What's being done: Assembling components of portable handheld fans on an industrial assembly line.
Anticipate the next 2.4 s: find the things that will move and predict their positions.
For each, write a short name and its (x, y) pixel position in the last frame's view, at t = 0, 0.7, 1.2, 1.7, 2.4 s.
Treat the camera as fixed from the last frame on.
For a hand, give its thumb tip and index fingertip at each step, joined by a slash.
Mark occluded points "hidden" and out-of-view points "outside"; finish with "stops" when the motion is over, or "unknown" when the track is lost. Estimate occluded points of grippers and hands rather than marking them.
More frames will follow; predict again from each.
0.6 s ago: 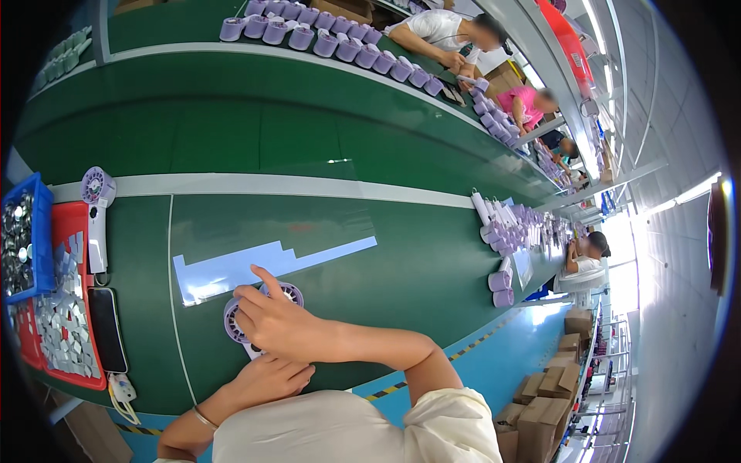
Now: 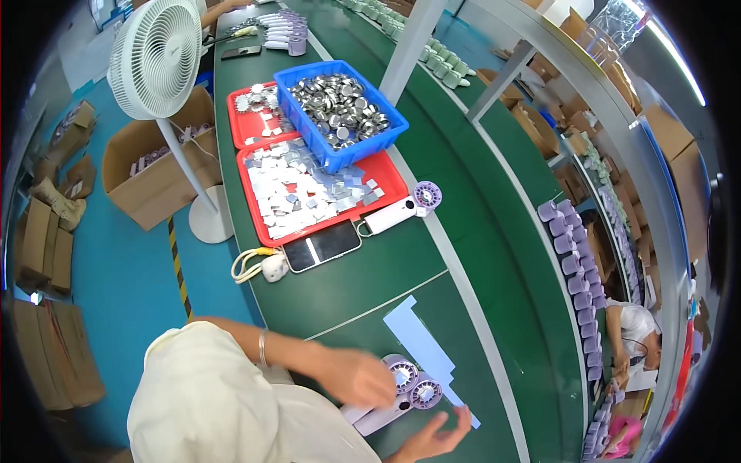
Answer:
left hand: (374, 401)/(385, 398) (326, 123)/(333, 105) (325, 114)/(332, 107) (343, 100)/(350, 95) (325, 98)/(328, 94)
right hand: (443, 413)/(456, 409) (448, 417)/(454, 412) (436, 411)/(439, 408) (431, 409)/(439, 405) (428, 402)/(433, 398)

